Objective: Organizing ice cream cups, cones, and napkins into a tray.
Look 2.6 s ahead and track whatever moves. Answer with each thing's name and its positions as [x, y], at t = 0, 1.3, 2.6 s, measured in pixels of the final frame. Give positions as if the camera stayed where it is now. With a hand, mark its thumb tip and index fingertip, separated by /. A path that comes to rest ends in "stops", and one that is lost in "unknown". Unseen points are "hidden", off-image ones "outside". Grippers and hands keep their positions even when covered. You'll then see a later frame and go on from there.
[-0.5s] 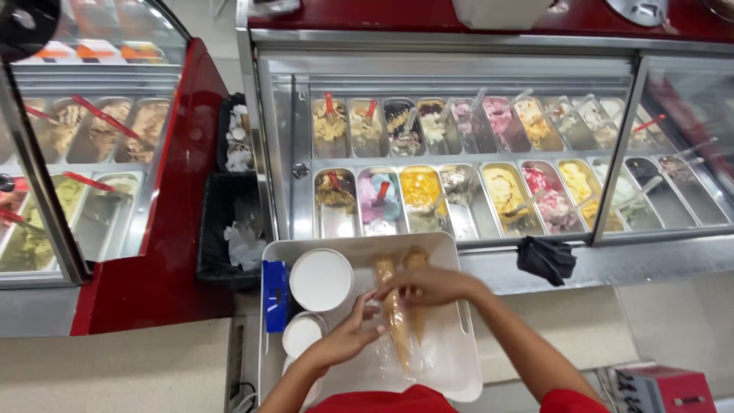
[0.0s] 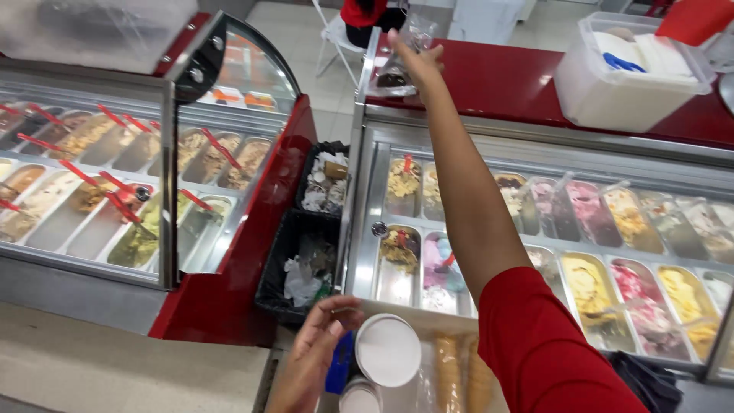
dark chocolate cones in plastic sleeve: [398, 76] [502, 345] [434, 375]
left hand: [338, 325]/[352, 301] [489, 272]/[485, 277] outside/[330, 386]
right hand: [394, 45]/[437, 48] [520, 403]/[542, 355] outside/[556, 381]

